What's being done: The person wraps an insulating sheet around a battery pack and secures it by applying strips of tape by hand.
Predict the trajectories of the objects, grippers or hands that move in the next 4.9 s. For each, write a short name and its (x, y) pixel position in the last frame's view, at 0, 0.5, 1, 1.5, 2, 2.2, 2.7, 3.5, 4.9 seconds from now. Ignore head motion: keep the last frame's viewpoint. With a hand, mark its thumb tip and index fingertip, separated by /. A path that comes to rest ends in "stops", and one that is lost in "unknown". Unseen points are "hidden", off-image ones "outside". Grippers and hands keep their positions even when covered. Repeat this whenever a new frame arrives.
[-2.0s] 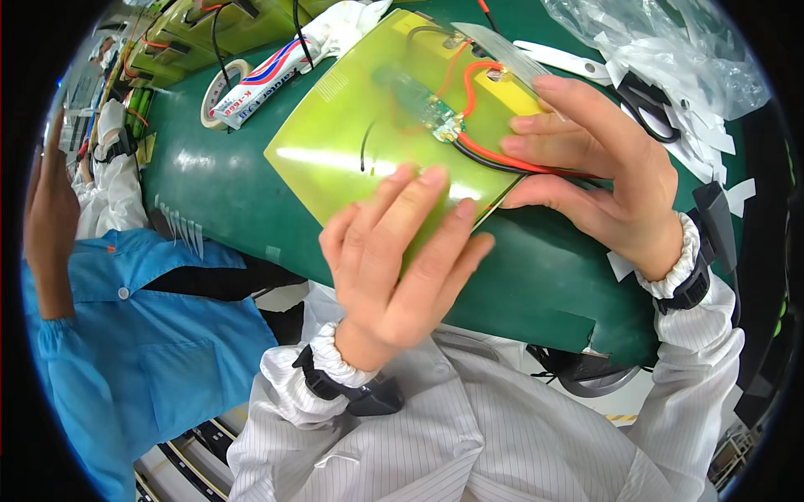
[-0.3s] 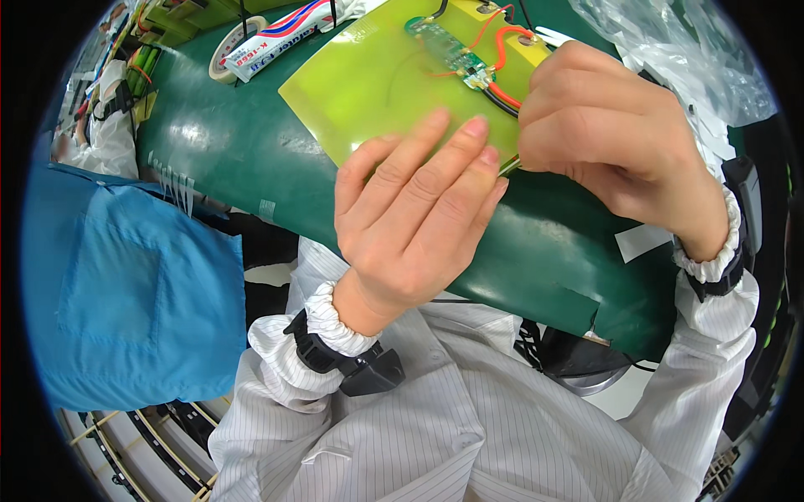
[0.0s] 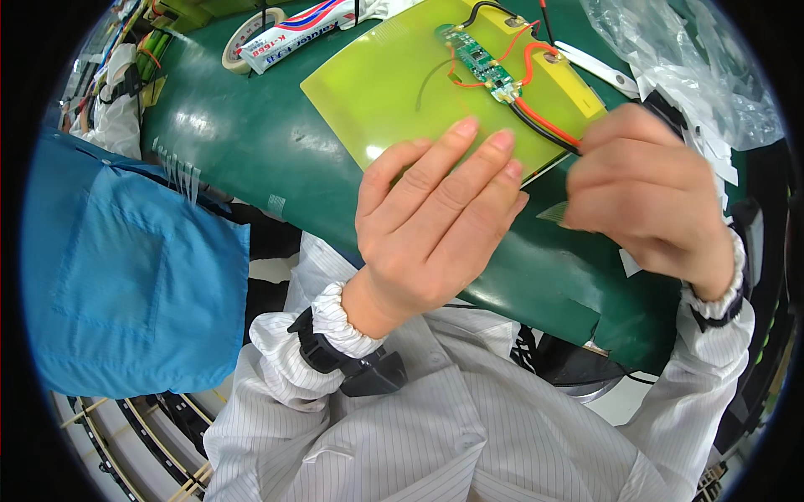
green battery pack with red and black wires: (440, 100) (437, 104) (438, 105) (449, 103) (444, 101) (447, 102) (445, 103) (445, 92) (453, 121)
clear filament tape strip: (554, 213) (534, 181) (544, 163) (533, 153) (534, 162) (534, 162) (533, 166) (527, 165) hidden
left hand: (502, 189)/(510, 169) (505, 190)/(502, 173) (507, 189)/(509, 173) (507, 196)/(501, 183) (504, 197)/(506, 187) (512, 199)/(508, 189) (509, 197)/(506, 192) (517, 207)/(531, 192) (445, 11)/(447, 49)
right hand: (585, 226)/(581, 211) (555, 194)/(548, 176) (541, 180)/(543, 137) (521, 167)/outside (525, 174)/(455, 5) (548, 186)/(474, 69) (528, 144)/(537, 123) (538, 152)/(542, 128) (491, 212)/(550, 169)

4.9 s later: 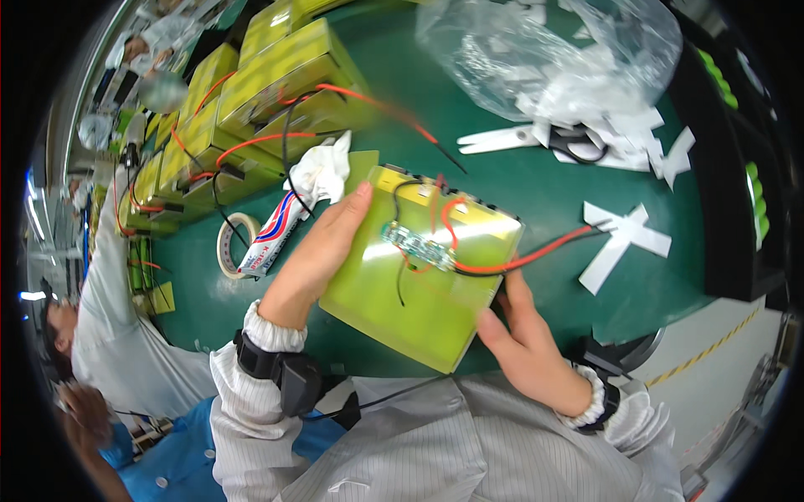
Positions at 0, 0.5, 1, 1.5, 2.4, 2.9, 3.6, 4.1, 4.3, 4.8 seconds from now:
green battery pack with red and black wires: (421, 267) (383, 300) (340, 351) (342, 339) (349, 319) (363, 314) (349, 319) (399, 316) (441, 306) (415, 289)
yellow-green insulating sheet: hidden (488, 281) (488, 281) (488, 281) (488, 281) (499, 304) (397, 343) (449, 380) (478, 384) (448, 336)
left hand: (368, 185)/(384, 195) (264, 289)/(292, 209) (245, 355)/(244, 287) (251, 319)/(254, 250) (370, 427)/(304, 358) (407, 373)/(300, 326) (438, 349)/(404, 372) (431, 408)/(374, 389) (406, 400)/(313, 375) (371, 387)/(322, 336)
right hand: (474, 320)/(501, 254) (427, 388)/(455, 323) (414, 407)/(399, 405) (390, 409)/(407, 373) (534, 277)/(552, 239) (532, 236)/(532, 255) (410, 289)/(370, 213) (476, 302)/(455, 234) (529, 326)/(544, 247) (714, 269)/(653, 240)

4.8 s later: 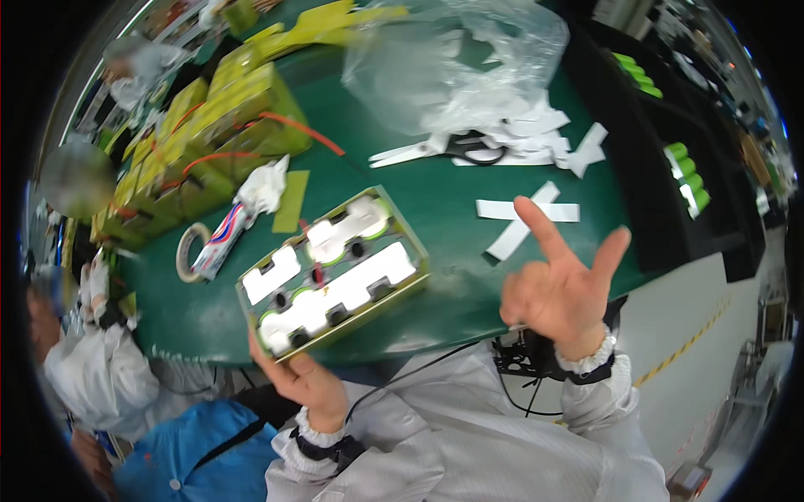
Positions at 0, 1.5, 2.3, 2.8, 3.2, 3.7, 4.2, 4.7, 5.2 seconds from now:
green battery pack with red and black wires: (333, 274) (371, 266) (376, 258) (372, 258) (358, 263) (357, 264) (363, 265) (376, 261) (395, 253)
yellow-green insulating sheet: (362, 314) (298, 289) (287, 270) (294, 244) (364, 254) (362, 253) (341, 260) (300, 261) (326, 257)
left hand: (292, 358)/(256, 319) (316, 254)/(296, 229) (347, 279)/(317, 238) (327, 271)/(311, 231) (325, 250)/(304, 227) (322, 247)/(304, 227) (339, 237)/(316, 215) (335, 259)/(326, 224) (338, 258)/(322, 222)
right hand: (621, 219)/(523, 190) (426, 195)/(437, 199) (404, 233)/(429, 200) (396, 235)/(421, 205) (405, 268)/(425, 213) (403, 263)/(425, 214) (417, 242)/(430, 204) (442, 243)/(445, 218) (483, 240)/(480, 224)

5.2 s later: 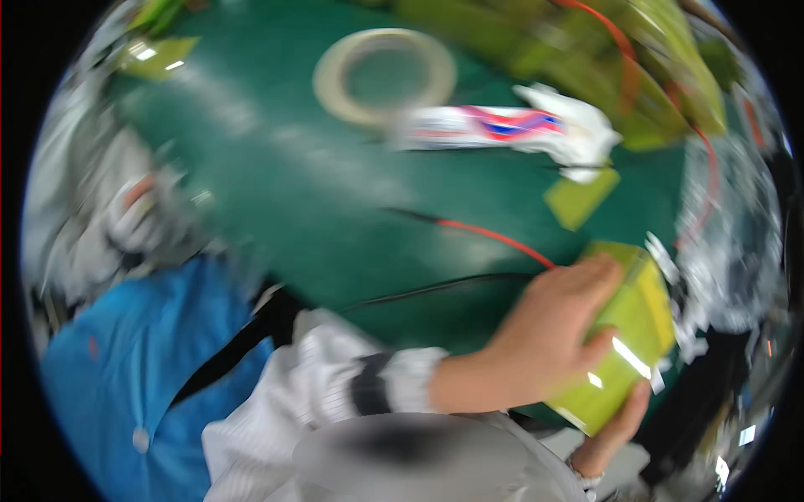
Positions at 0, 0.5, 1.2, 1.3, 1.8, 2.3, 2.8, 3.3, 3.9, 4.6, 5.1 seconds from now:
green battery pack with red and black wires: (603, 336) (586, 303) (595, 330) (584, 320) (575, 324) (581, 339) (599, 306) (604, 338) (610, 346) stops
yellow-green insulating sheet: (618, 345) (597, 308) (597, 329) (586, 318) (597, 316) (607, 314) (616, 313) (605, 336) (612, 342) stops
clear filament tape strip: hidden hidden hidden hidden (252, 281) (337, 322) (733, 400) (647, 386) (634, 375) (627, 373) (627, 373)
left hand: (603, 332)/(612, 270) (594, 412)/(627, 351) (572, 387)/(620, 377) (577, 392)/(615, 381) (605, 370)/(612, 341) (602, 368)/(612, 338) (614, 389)/(636, 372) (548, 396)/(612, 390) (577, 389)/(606, 384) (583, 384)/(605, 384) (581, 384)/(603, 383)
right hand: (642, 385)/(637, 355) (633, 365)/(634, 334) (673, 348)/(640, 336) (680, 337)/(665, 322) (283, 269)/(263, 279) (261, 275)/(267, 273) (732, 431)/(746, 424) (651, 400)/(650, 391) (639, 380)/(632, 382) (629, 377)/(625, 385) (627, 378)/(626, 384)

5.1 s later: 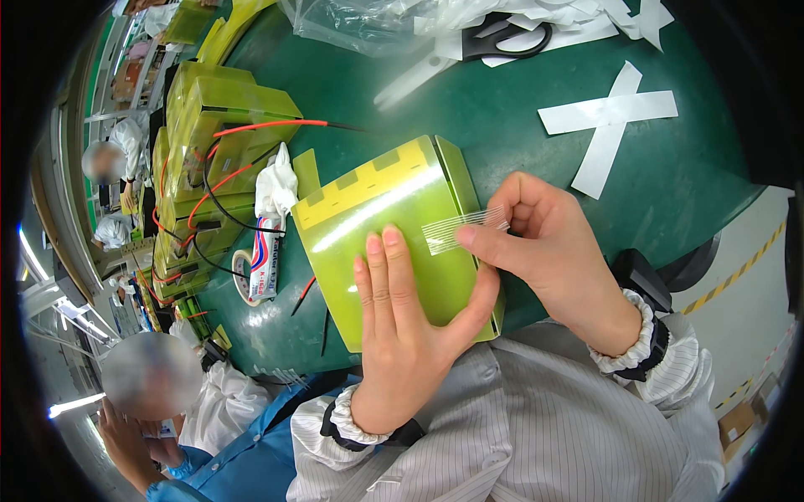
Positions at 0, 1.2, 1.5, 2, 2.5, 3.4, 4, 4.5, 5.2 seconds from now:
left hand: (446, 287)/(482, 255) (460, 287)/(490, 251) (460, 288)/(485, 252) (454, 285)/(480, 253) (459, 289)/(479, 255) (454, 299)/(469, 265) (459, 307)/(463, 258) (471, 302)/(483, 255) (483, 309)/(482, 256)
right hand: (464, 235)/(494, 230) (453, 227)/(487, 208) (542, 186)/(553, 146) (492, 210)/(498, 225) (481, 212)/(488, 226) (468, 220)/(484, 235) (467, 220)/(480, 232) (478, 217)/(493, 231) (479, 215)/(491, 230)

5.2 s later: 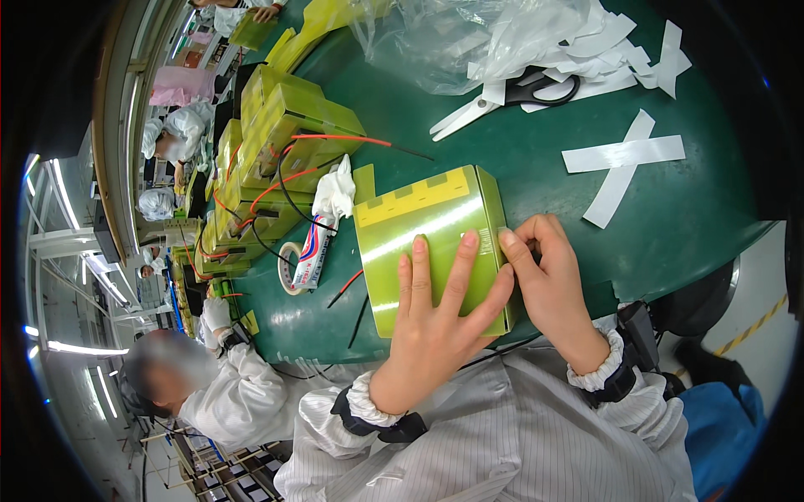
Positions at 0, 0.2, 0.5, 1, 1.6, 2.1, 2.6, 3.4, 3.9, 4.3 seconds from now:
green battery pack with red and black wires: (435, 254) (430, 253) (434, 265) (434, 260) (433, 254) (433, 253) (429, 263) (412, 258) (440, 247) (447, 241)
yellow-green insulating sheet: (426, 251) (425, 251) (434, 262) (433, 258) (426, 254) (426, 253) (431, 262) (416, 254) (449, 245) (441, 229)
left hand: (500, 320)/(504, 270) (496, 318)/(507, 266) (513, 343)/(519, 267) (378, 264)/(374, 235) (384, 268)/(385, 242) (382, 266)/(387, 243) (403, 274)/(392, 241) (413, 282)/(396, 244) (417, 260)/(408, 227) (426, 235)/(417, 216)
right hand: (505, 235)/(514, 250) (502, 234)/(512, 249) (525, 235)/(536, 198) (508, 273)/(512, 224) (489, 299)/(501, 234) (480, 260)/(498, 207) (470, 286)/(445, 226) (422, 273)/(395, 242) (415, 240)/(378, 218) (328, 256)/(317, 251)

